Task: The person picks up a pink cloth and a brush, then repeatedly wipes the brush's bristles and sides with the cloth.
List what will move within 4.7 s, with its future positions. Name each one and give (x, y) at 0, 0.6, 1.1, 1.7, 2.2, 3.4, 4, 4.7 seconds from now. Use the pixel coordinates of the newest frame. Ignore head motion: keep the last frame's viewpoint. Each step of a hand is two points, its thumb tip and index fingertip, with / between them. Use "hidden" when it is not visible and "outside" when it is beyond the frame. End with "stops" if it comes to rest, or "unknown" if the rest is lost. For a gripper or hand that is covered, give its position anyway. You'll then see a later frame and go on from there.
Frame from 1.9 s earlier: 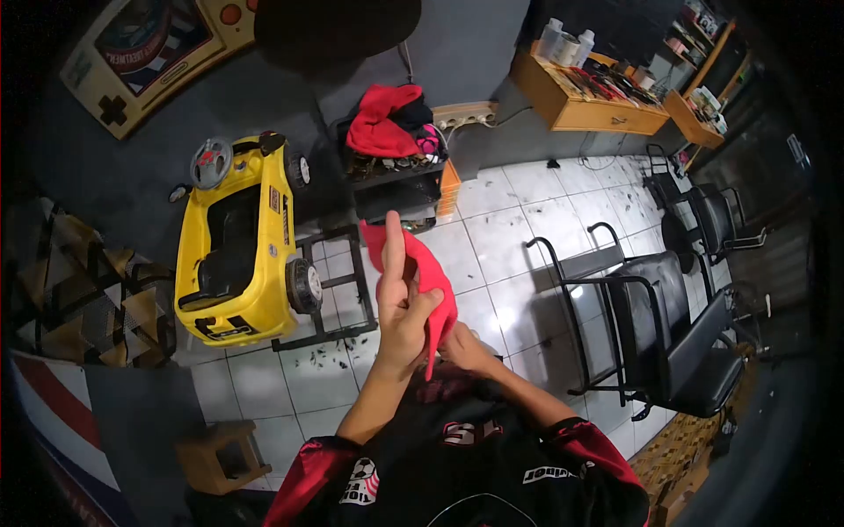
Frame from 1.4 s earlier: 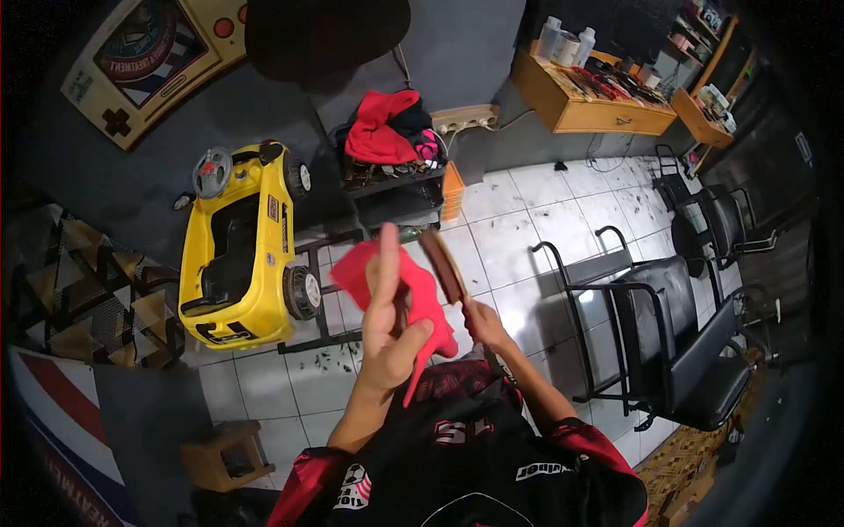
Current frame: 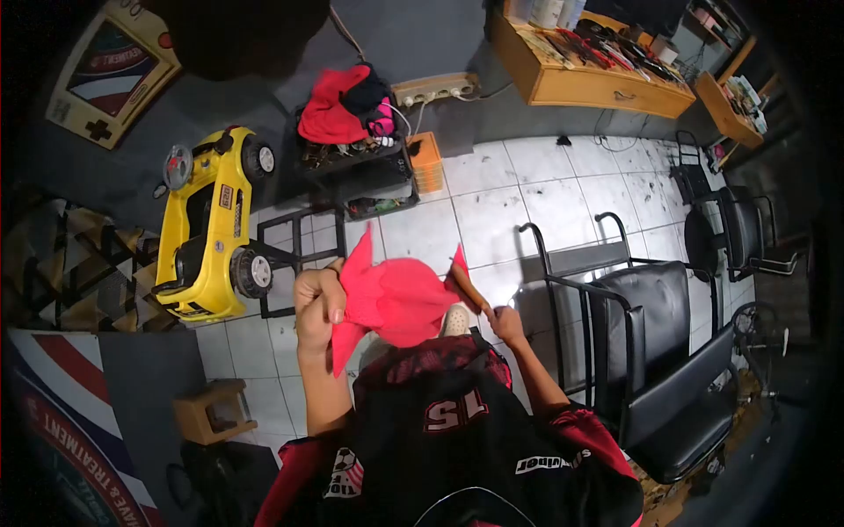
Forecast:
pink cloth: (398, 298) (407, 289) (488, 293) (482, 283) (476, 266) (491, 271) (460, 267) (441, 256)
wooden brush: (467, 286) (466, 296) (499, 229) (530, 222) (484, 313) (541, 235) (502, 279) (490, 307)
left hand: (349, 292)/(333, 317) (375, 273)/(356, 306) (465, 314)/(491, 321) (489, 286)/(485, 283) (469, 245)/(465, 251) (490, 236)/(491, 245) (422, 222)/(427, 204) (382, 201)/(396, 189)
right hand: (482, 305)/(493, 319) (481, 309)/(496, 324) (497, 298)/(501, 289) (503, 284)/(515, 274) (497, 319)/(506, 328) (530, 285)/(512, 309) (513, 304)/(512, 317) (501, 320)/(506, 332)

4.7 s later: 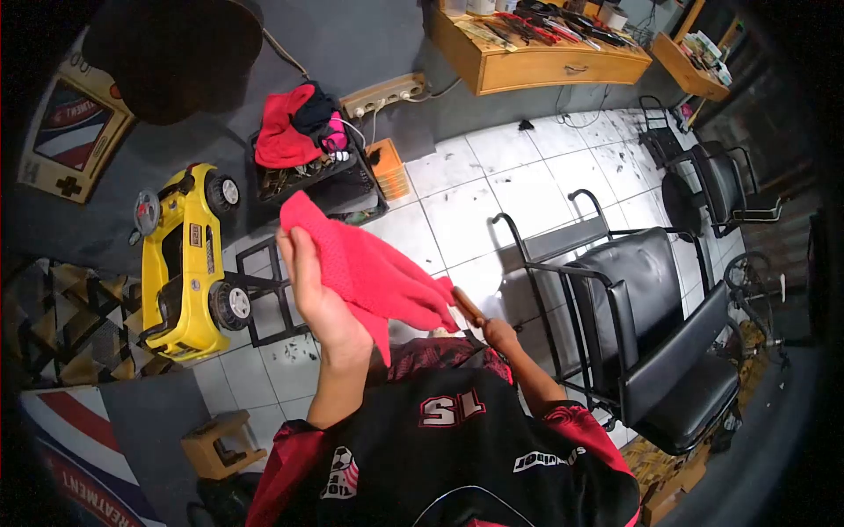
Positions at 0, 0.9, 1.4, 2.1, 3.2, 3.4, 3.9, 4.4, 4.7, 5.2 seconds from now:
pink cloth: (363, 274) (341, 274) (362, 265) (366, 270) (309, 272) (292, 274) (375, 269) (350, 262) (389, 262) (363, 281)
wooden brush: (466, 306) (466, 313) (394, 266) (418, 256) (360, 283) (438, 301) (392, 254) (459, 300) (413, 249) (459, 314)
left hand: (294, 230)/(309, 215) (265, 242)/(287, 226) (315, 223)/(324, 201) (312, 233)/(305, 211) (222, 249)/(229, 230) (193, 280)/(183, 246) (331, 222)/(326, 200) (257, 233)/(263, 215) (366, 226)/(355, 203) (302, 239)/(303, 212)
right hand: (478, 317)/(486, 328) (473, 320)/(484, 333) (421, 295)/(415, 300) (442, 301)/(433, 321) (404, 305)/(412, 308) (451, 311)/(465, 321) (426, 293)/(415, 303) (469, 305)/(478, 317) (442, 283)/(431, 307) (466, 321)/(476, 331)

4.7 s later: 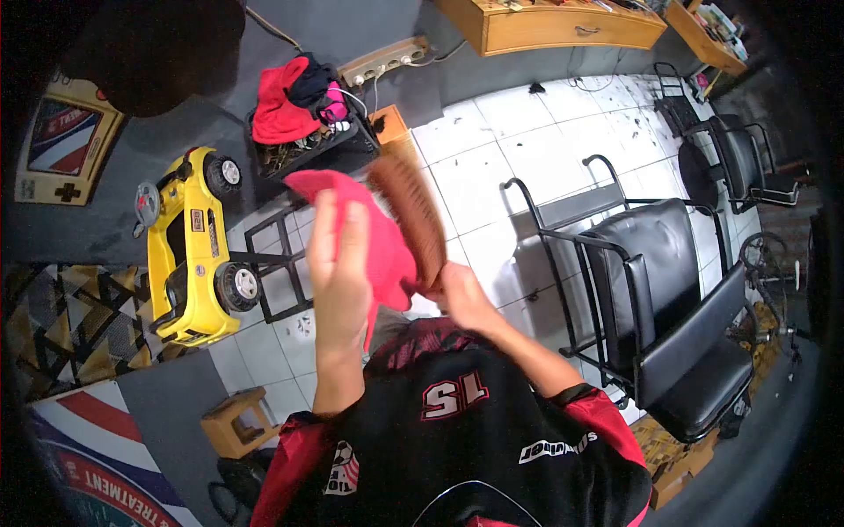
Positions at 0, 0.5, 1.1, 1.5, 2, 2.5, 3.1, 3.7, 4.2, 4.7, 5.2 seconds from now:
pink cloth: (378, 246) (343, 275) (394, 251) (349, 266) (350, 288) (299, 297) (295, 321) (337, 293) (274, 314) (204, 346) (187, 375)
wooden brush: (414, 224) (470, 285) (473, 272) (475, 263) (403, 271) (460, 245) (439, 288) (401, 280) (446, 267) (370, 295) (344, 254)
left hand: (348, 208)/(339, 182) (270, 234)/(273, 201) (383, 229)/(389, 214) (294, 240)/(302, 226) (334, 253)/(333, 239) (232, 277)/(230, 259) (228, 309)/(218, 290) (296, 248)/(298, 225) (199, 300)/(197, 285) (159, 328)/(159, 311) (167, 361)/(146, 330)
right hand: (446, 260)/(436, 286) (478, 293)/(488, 303) (429, 264)/(434, 275) (483, 271)/(493, 282) (420, 288)/(428, 293) (473, 269)/(481, 283) (453, 293)/(473, 293) (411, 288)/(416, 305) (458, 280)/(471, 296) (390, 301)/(390, 300) (372, 286)/(383, 304)

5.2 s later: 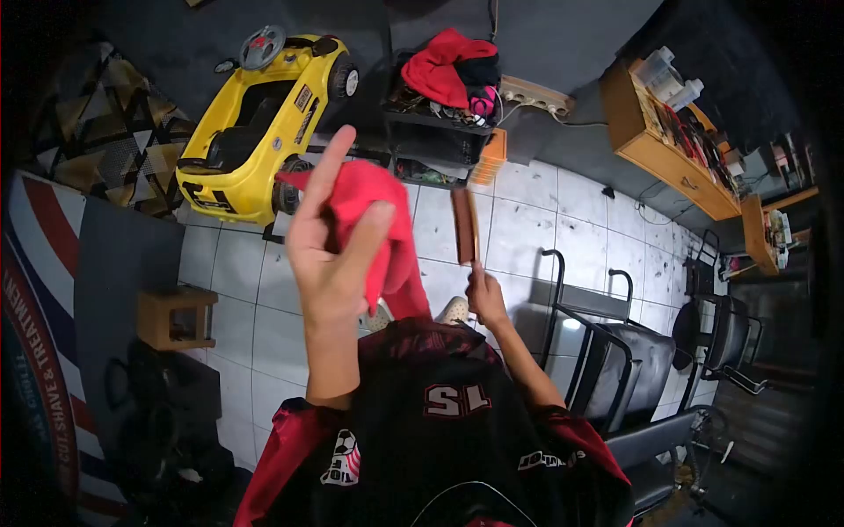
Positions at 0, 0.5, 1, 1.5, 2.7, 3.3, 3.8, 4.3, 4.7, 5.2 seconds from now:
pink cloth: (385, 237) (340, 255) (389, 259) (351, 261) (355, 250) (304, 239) (347, 194) (320, 208) (311, 179) (338, 228)
wooden brush: (467, 228) (423, 293) (459, 221) (439, 306) (426, 244) (423, 301) (404, 205) (437, 290) (356, 155) (440, 276)
left hand: (378, 200)/(348, 139) (314, 195)/(282, 137) (379, 201)/(350, 145) (307, 183)/(284, 145) (320, 196)/(266, 153) (264, 186)/(225, 135) (373, 194)/(288, 156) (271, 175)/(204, 162) (329, 170)/(242, 160) (271, 179)/(206, 176)
right hand: (477, 269)/(470, 290) (443, 310)/(443, 309) (466, 274)/(454, 297) (449, 318)/(449, 313) (448, 280)/(448, 296) (443, 310)/(447, 309) (424, 273)/(410, 292) (449, 300)/(456, 306) (394, 268)/(391, 276) (453, 296)/(458, 296)

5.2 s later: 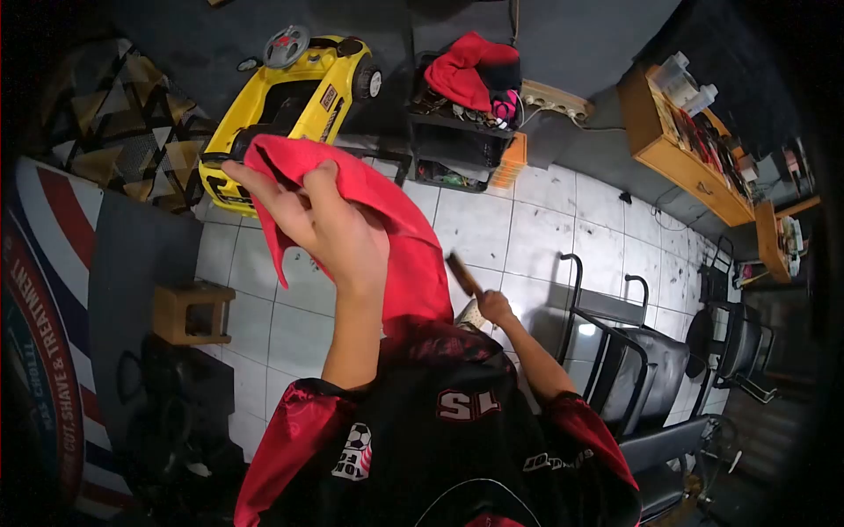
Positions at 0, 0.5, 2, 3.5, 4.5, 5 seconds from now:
pink cloth: (382, 217) (386, 185) (442, 235) (438, 215) (468, 254) (510, 264)
wooden brush: (463, 275) hidden (491, 305) (456, 307) (481, 307) (477, 302)
left hand: (320, 165)/(248, 162) (410, 189)/(296, 155) (424, 200)/(340, 126) (435, 190)/(377, 92) (458, 238)/(427, 135) (506, 251)/(517, 199)
right hand: (476, 296)/(480, 296) (435, 290)/(436, 292) (500, 313)/(504, 322) (474, 326)/(470, 316) (489, 320)/(491, 322) (472, 295)/(469, 300)

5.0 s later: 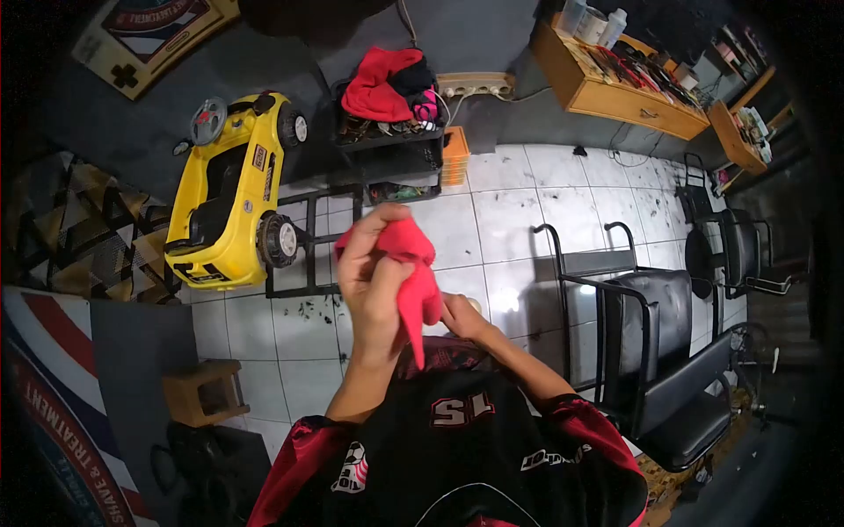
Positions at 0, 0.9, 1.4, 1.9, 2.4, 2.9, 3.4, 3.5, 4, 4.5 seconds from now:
pink cloth: (411, 270) (375, 277) (420, 244) (363, 267) (401, 278) (406, 286) (361, 314) (342, 320) (369, 320) (338, 305)
wooden brush: (455, 303) (440, 296) (465, 229) (447, 294) (432, 239) (448, 275) (441, 320) (451, 318) (379, 284) (452, 283)
left hand: (403, 259)/(398, 207) (340, 259)/(352, 267) (418, 242)/(381, 270) (344, 233)/(309, 281) (425, 288)/(400, 294) (397, 316)/(372, 321) (346, 332)/(308, 347) (308, 336)/(276, 354) (365, 341)/(331, 349) (297, 295)/(266, 321)
right hand: (436, 301)/(437, 306) (456, 308)/(466, 317) (479, 281)/(468, 303) (462, 302)/(475, 308) (444, 294)/(434, 310) (467, 299)/(473, 313) (453, 323)/(465, 325) (470, 323)/(481, 322) (431, 318)/(435, 338) (464, 298)/(473, 306)

